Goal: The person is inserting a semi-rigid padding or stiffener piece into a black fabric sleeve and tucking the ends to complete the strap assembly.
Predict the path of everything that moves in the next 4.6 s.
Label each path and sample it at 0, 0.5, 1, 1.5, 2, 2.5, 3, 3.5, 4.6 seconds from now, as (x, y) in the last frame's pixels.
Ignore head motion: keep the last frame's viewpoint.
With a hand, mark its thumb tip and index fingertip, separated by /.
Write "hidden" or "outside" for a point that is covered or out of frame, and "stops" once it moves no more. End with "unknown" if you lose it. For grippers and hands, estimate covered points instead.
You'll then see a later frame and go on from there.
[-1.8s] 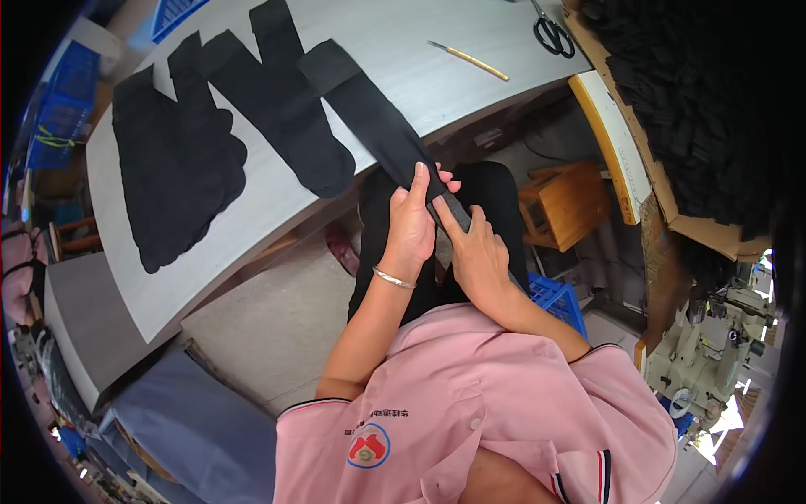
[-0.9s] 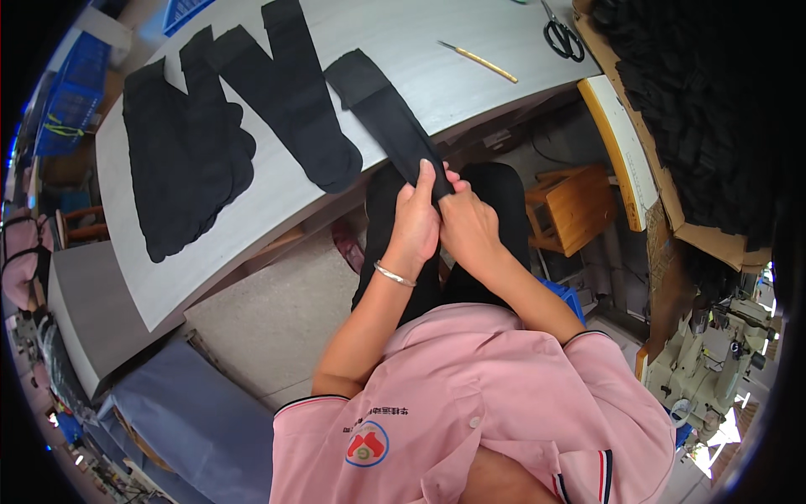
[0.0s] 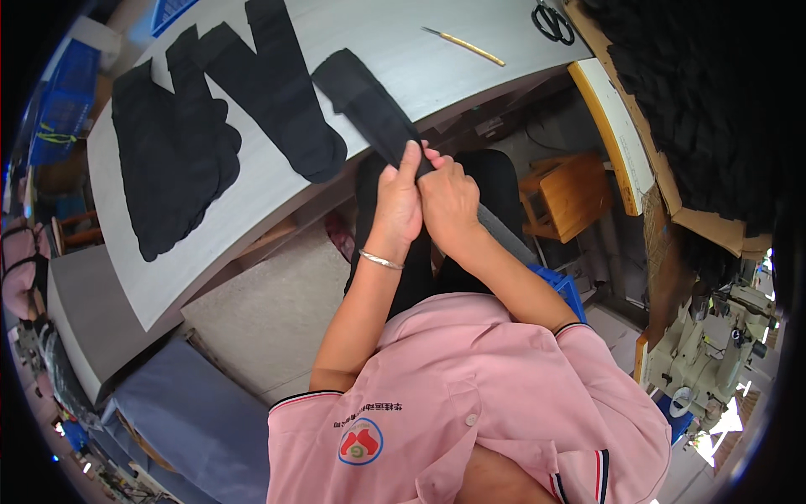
black fabric sleeve: (374, 111) (365, 116) (383, 132) (374, 124) (372, 118) (370, 124) (421, 119) (417, 122) (422, 132)
gray padding strip: (501, 234) (492, 249) (440, 201) (437, 197) (424, 181) (427, 194) (457, 244) (456, 253) (447, 258)
left hand: (410, 142)/(424, 147) (403, 153)/(421, 155) (404, 147)/(420, 150) (408, 148)/(423, 154) (392, 142)/(419, 147) (408, 152)/(425, 157) (449, 164)/(459, 167) (455, 193)/(463, 197) (436, 197)/(465, 203)
right hand: (433, 187)/(426, 172) (427, 205)/(422, 183) (436, 224)/(434, 203) (445, 236)/(431, 201) (431, 211)/(416, 170) (425, 220)/(428, 202) (408, 62)/(409, 69) (384, 58)/(391, 73) (391, 51)/(404, 68)

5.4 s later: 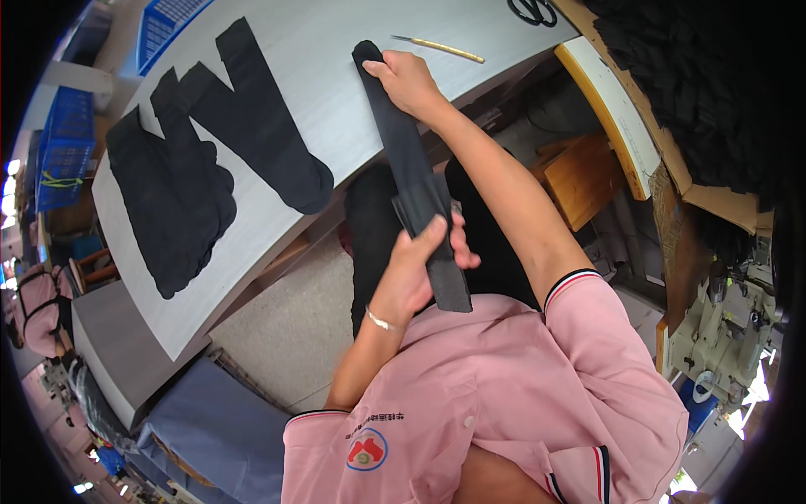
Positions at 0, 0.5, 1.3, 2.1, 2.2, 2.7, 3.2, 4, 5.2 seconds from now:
black fabric sleeve: (405, 151) (356, 136) (377, 126) (390, 147) (392, 143) (392, 151) (392, 153) (380, 145) (387, 145)
gray padding strip: (450, 285) (444, 233) (448, 230) (447, 245) (452, 234) hidden hidden hidden hidden
left hand: (438, 215)/(458, 218) (421, 181)/(430, 172) (426, 172)/(435, 164) (436, 208)/(451, 209) (417, 186)/(453, 187) (457, 235)/(469, 235) (445, 204)/(463, 202) (416, 226)/(412, 219) (369, 73)/(347, 50)
right hand: (363, 65)/(387, 80) (453, 180)/(454, 181) (402, 75)/(403, 90) (338, 76)/(364, 84) (341, 75)/(366, 83) (338, 76)/(362, 84) (338, 75)/(360, 84) (371, 113)/(390, 122) (451, 223)/(439, 229)

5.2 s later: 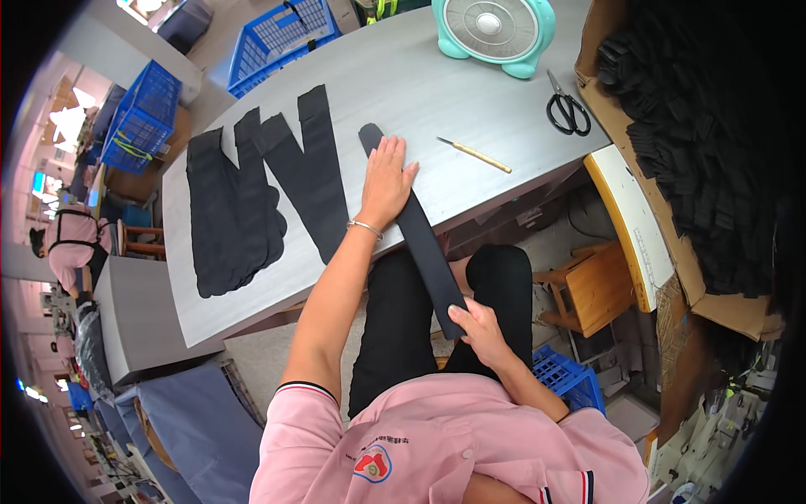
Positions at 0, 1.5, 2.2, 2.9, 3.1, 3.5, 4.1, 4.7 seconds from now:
black fabric sleeve: (416, 233) (428, 334) (443, 309) (415, 294) (429, 299) (458, 318) (460, 336) (448, 315)
wooden-handled hook tool: (476, 154) (476, 154) (476, 154) (467, 180) (473, 205) (490, 312) (477, 309) (471, 326)
left hand: (415, 165)/(401, 140) (420, 297)/(421, 284) (434, 293)/(443, 261) (417, 271)/(419, 254) (434, 270)/(436, 254) (471, 308)/(478, 290) (467, 314)/(471, 303) (465, 306)/(467, 298)
right hand: (453, 310)/(444, 313) (459, 320)/(462, 313) (441, 291)/(438, 265) (469, 187)/(470, 178) (481, 247)/(472, 226) (514, 314)/(496, 298) (496, 321)/(488, 300) (441, 330)/(460, 335)

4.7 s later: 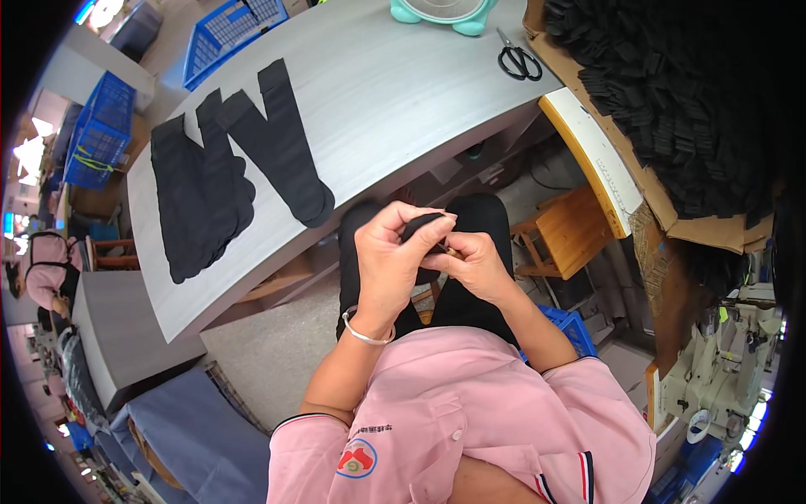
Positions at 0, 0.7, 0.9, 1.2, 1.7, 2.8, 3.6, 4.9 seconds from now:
black fabric sleeve: (426, 239) (427, 247) (425, 246) (431, 247) (425, 250) (399, 200) (406, 209) (458, 202)
wooden-handled hook tool: (451, 251) hidden hidden hidden (507, 244) hidden (482, 292) hidden
left hand: (442, 221)/(442, 215) (429, 223)/(426, 177) (428, 219)/(426, 197) (431, 223)/(432, 203) (438, 235)/(438, 218) (365, 97)/(311, 74) (406, 149)/(377, 119) (456, 283)/(457, 284)
right hand: (421, 261)/(441, 265) (450, 221)/(446, 201) (465, 221)/(459, 199) (464, 228)/(461, 206) (466, 235)/(461, 209) (423, 258)/(423, 261) (450, 284)/(451, 293) (450, 235)/(450, 233)

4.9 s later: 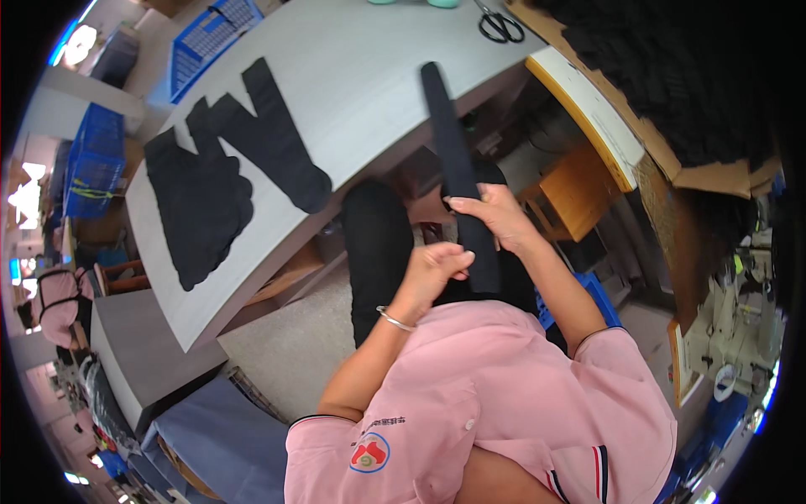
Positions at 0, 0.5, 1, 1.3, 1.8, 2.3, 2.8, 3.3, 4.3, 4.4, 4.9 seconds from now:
black fabric sleeve: (458, 170) (586, 243) (602, 269) (597, 286) (579, 271) (546, 172) (509, 157) (376, 154) (396, 154) (400, 158) (403, 159)
wooden-handled hook tool: hidden (577, 308) (582, 321) (579, 332) (592, 280) (540, 237) (528, 204) hidden hidden hidden (498, 265)
left hand: (467, 253)/(467, 254) (331, 199)/(326, 189) (312, 196)/(307, 186) (314, 192)/(305, 182) (505, 260)/(505, 240) (498, 251)/(500, 251) (484, 232)/(503, 233) (361, 164)/(393, 138) (420, 160)/(449, 154) (427, 164)/(454, 160) (481, 190)/(478, 175)
right hand: (454, 203)/(455, 203) (567, 275)/(564, 269) (589, 293)/(579, 287) (580, 311)/(573, 304) (577, 276)/(570, 268) (523, 213)/(524, 198) (498, 208)/(501, 197) (515, 193)/(499, 194) (458, 232)/(450, 230) (464, 225)/(455, 221) (486, 218)/(474, 218)

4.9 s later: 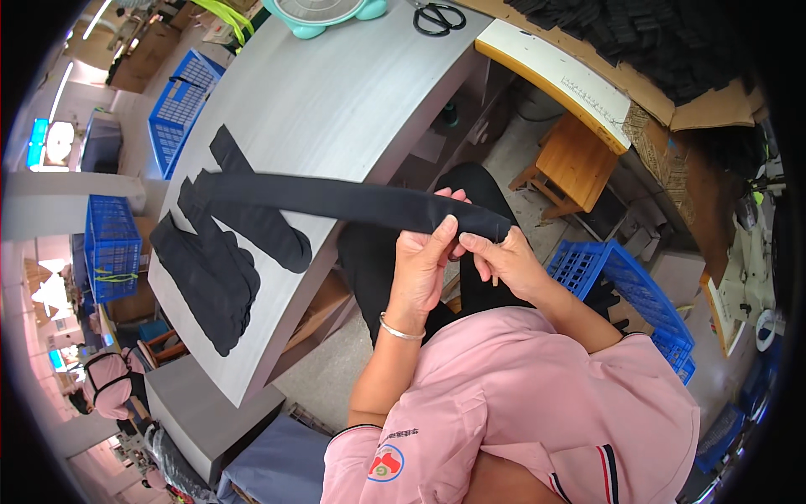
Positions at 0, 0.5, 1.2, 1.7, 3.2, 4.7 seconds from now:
black fabric sleeve: (365, 204) (375, 206) (594, 260) hidden hidden hidden
wooden-handled hook tool: (495, 275) hidden hidden hidden (382, 82) (382, 82)
black fabric sleeve: (267, 220) (267, 220) (267, 220) (267, 220) (267, 157) (270, 179)
left hand: (450, 213)/(448, 192) (444, 215)/(443, 203) (318, 224)/(312, 211) (293, 247)/(287, 243) (339, 198)/(330, 181) (455, 235)/(451, 225)
right hand: (464, 238)/(454, 239) (525, 228)/(530, 218) (595, 335)/(598, 330) (564, 306)/(574, 301) unknown

